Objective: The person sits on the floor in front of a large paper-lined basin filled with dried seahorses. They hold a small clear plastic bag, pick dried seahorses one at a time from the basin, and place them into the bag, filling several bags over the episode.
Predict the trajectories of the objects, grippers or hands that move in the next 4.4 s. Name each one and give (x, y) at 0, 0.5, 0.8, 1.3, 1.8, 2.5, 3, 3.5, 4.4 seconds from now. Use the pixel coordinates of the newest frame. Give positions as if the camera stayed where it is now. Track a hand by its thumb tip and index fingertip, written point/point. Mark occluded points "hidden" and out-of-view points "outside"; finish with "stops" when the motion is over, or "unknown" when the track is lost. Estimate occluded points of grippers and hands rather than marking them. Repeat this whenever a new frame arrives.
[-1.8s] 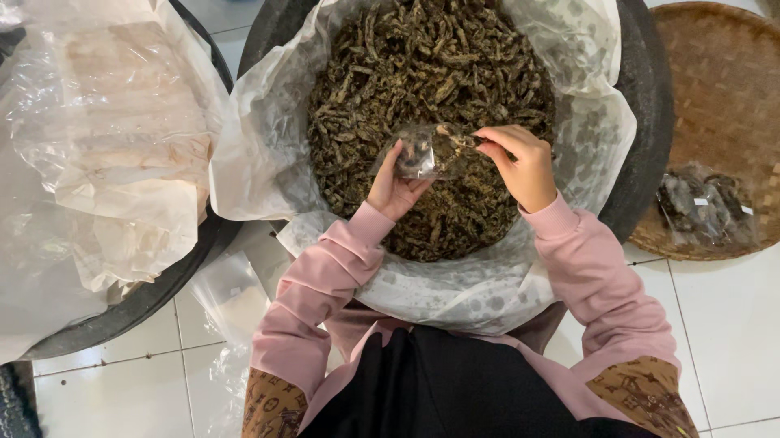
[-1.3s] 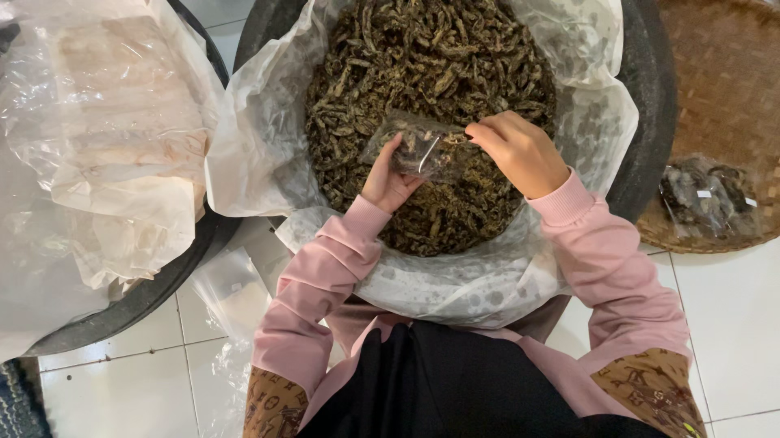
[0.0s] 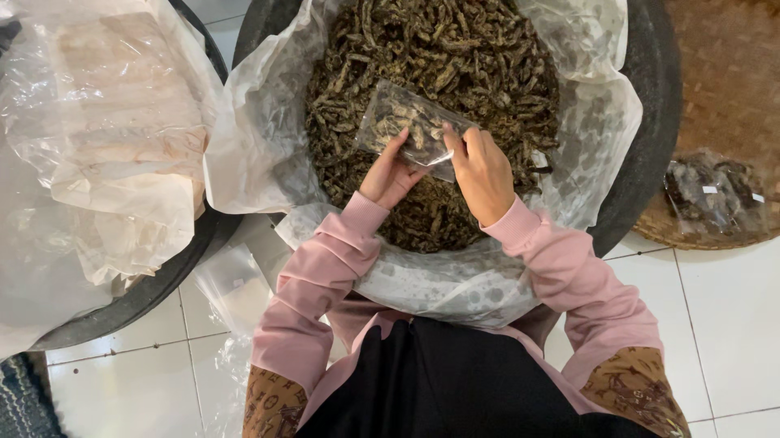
clear plastic bag of dried seahorses: (412, 129) (403, 119) (403, 120) (405, 119) (399, 121) (409, 123) (515, 140) (745, 208) (679, 207)
left hand: (402, 132)/(421, 130) (389, 124)/(403, 121) (392, 126)/(411, 123) (392, 126)/(416, 123) (401, 130)/(416, 130) (405, 130)/(414, 125) (508, 172)/(511, 155) (528, 262)/(545, 241) (521, 284)/(544, 263)
right hand: (465, 154)/(450, 125) (457, 141)/(459, 133) (440, 137)/(441, 125) (444, 141)/(445, 139) (434, 164)/(435, 157) (476, 127)/(464, 107) (557, 168)/(560, 143) (755, 256)/(772, 244) (697, 256)/(716, 260)

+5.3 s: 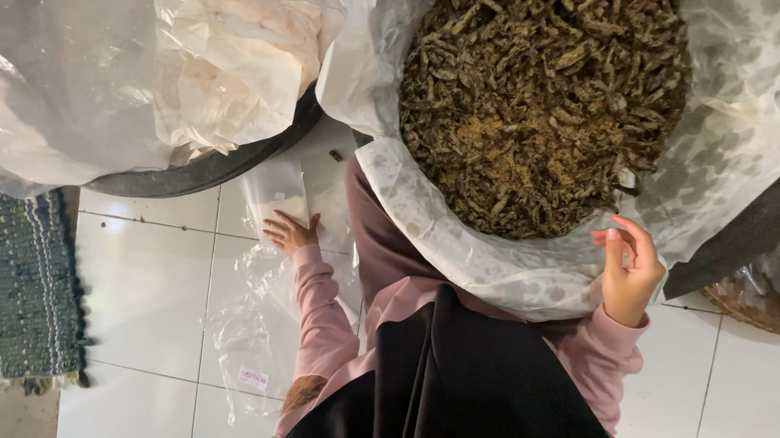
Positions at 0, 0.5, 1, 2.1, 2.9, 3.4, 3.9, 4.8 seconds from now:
clear plastic bag with white label: hidden hidden (288, 202) (619, 125) (549, 87) (544, 94) (498, 86) (512, 36)
left hand: (319, 212)/(269, 204) (305, 198)/(276, 199) (294, 215)/(296, 215) (586, 74)/(607, 51) (537, 79)/(527, 84) (541, 77)/(522, 73) (554, 88)/(556, 70) (477, 21)/outside
right hand: (610, 230)/(615, 217) (602, 230)/(602, 220) (599, 231)/(599, 222) (672, 96)/(662, 89) (571, 91)/(577, 76) (567, 99)/(589, 74) (547, 110)/(546, 97) (516, 134)/(512, 100)

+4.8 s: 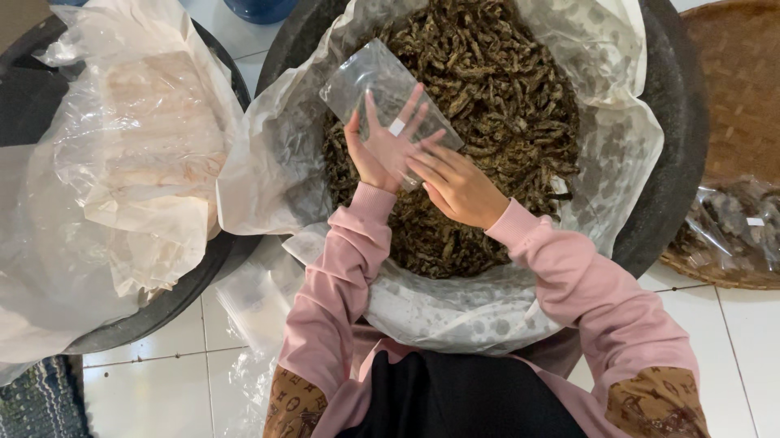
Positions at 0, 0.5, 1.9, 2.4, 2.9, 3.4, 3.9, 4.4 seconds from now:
clear plastic bag with white label: (389, 112) (425, 113) (425, 131) (410, 124) (393, 121) (399, 133) (408, 140) (400, 135)
left hand: (354, 111)/(368, 82) (415, 136)/(422, 95) (402, 147)/(425, 89) (385, 135)/(406, 83) (360, 114)/(380, 78) (357, 113)/(388, 97) (370, 116)/(407, 102) (362, 115)/(396, 104)
right hand: (426, 186)/(407, 162) (433, 165)/(422, 137) (417, 182)/(404, 159) (435, 189)/(412, 160) (476, 208)/(472, 184) (461, 251)/(447, 227) (451, 261)/(451, 252) (446, 218)/(444, 202)

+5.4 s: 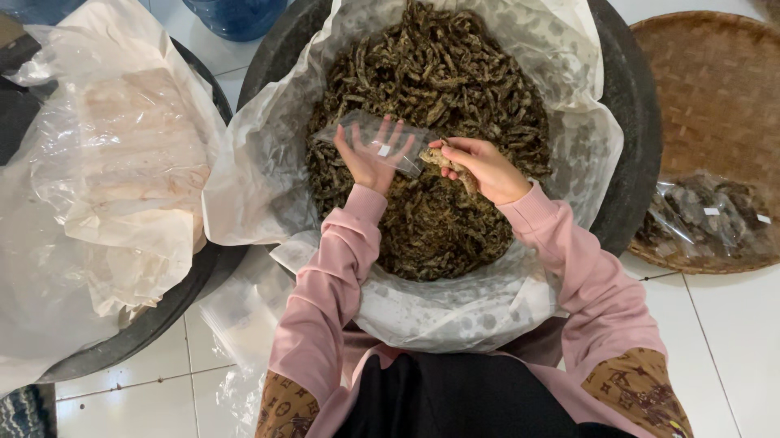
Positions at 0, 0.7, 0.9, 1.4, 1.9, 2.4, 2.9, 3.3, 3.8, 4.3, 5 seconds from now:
clear plastic bag with white label: (375, 142) (377, 154) (381, 154) (397, 161) (402, 167) (405, 162) (408, 164) (395, 159) (396, 161) (396, 159) (392, 148)
dried seahorse: (448, 167) (423, 185) (420, 180) (419, 167) (410, 166) (411, 149) (409, 154) hidden hidden hidden hidden
left hand: (339, 127)/(355, 122) (352, 137)/(364, 137) (356, 135)/(365, 139) (378, 143)/(387, 153) (380, 141)/(402, 154) (387, 136)/(409, 138) (388, 132)/(416, 142) (361, 128)/(381, 136) (365, 128)/(392, 131) (365, 131)/(384, 136) (352, 126)/(374, 130)
right hand: (444, 151)/(430, 149) (426, 183)/(417, 167) (424, 196)/(417, 165) (440, 176)/(433, 148) (421, 202)/(414, 184) (432, 194)/(424, 173) (433, 191)/(416, 182) (502, 172)/(496, 169) (453, 168)/(455, 142) (466, 154)/(459, 145) (467, 144)/(467, 132)

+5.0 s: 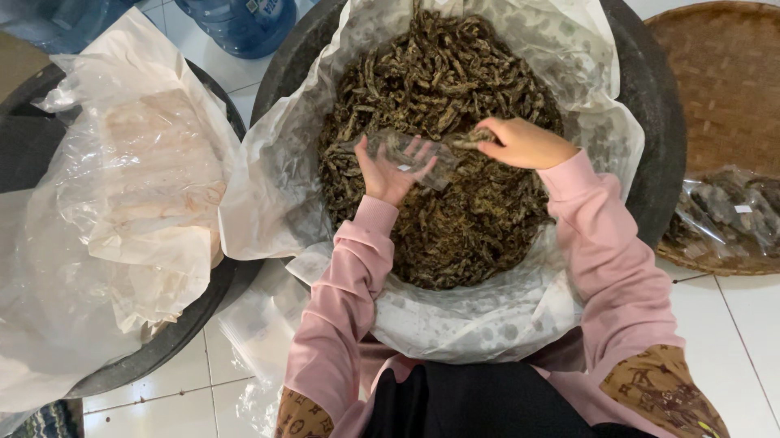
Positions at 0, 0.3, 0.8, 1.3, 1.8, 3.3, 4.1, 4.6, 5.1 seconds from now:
clear plastic bag with white label: (403, 156) (392, 153) (386, 150) (398, 144) (401, 142) (473, 233) (474, 239) (424, 185) (396, 160)
dried seahorse: (469, 140) (463, 127) (440, 158) (406, 138) (405, 135) hidden hidden hidden hidden
dried seahorse: hidden hidden hidden hidden hidden hidden hidden (483, 119) (415, 151)
left hand: (363, 136)/(384, 139) (353, 141)/(375, 143) (345, 138)/(371, 138) (368, 130)/(404, 117) (366, 129)/(410, 112) (446, 195)/(490, 208) (451, 206)/(493, 219) (385, 167)/(428, 159) (364, 147)/(404, 138)
right hand: (480, 149)/(479, 137) (485, 126)/(461, 121) (448, 166)/(438, 147) (421, 174)/(412, 141) (437, 171)/(422, 148) (530, 139)/(526, 138) (478, 183)/(463, 170) (478, 131)/(481, 107) (444, 174)/(428, 160)

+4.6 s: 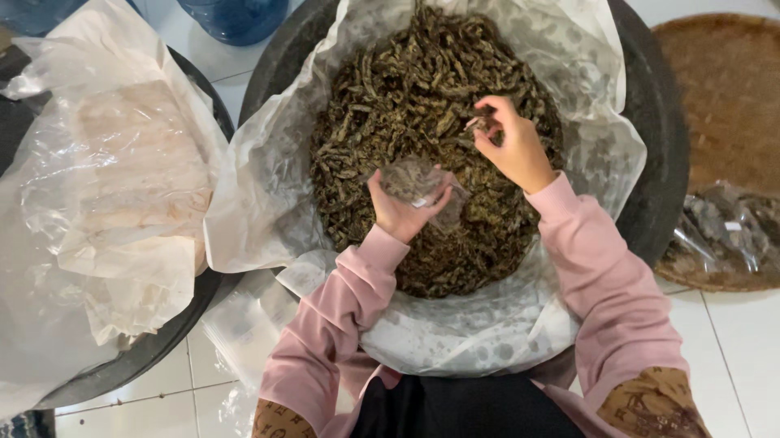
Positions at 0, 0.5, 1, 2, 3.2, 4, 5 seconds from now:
clear plastic bag with white label: (419, 189) (392, 162) (407, 163) (413, 163) (387, 158) (386, 160) (386, 151)
dried seahorse: (484, 124) (413, 157) (419, 161) (414, 163) hidden hidden hidden
dried seahorse: hidden hidden hidden hidden hidden (454, 209) (425, 157)
left hand: (380, 169)/(424, 162) (358, 146)/(400, 138) (370, 146)/(412, 144) (378, 144)/(425, 140) (344, 147)/(385, 130) (343, 148)/(384, 134) (342, 145)/(378, 127)
right hand: (477, 136)/(482, 112) (442, 181)/(426, 168) (436, 175)/(447, 163) (442, 182)/(417, 166) (454, 210)/(454, 189) (460, 233)/(447, 213) (436, 170)/(441, 159)

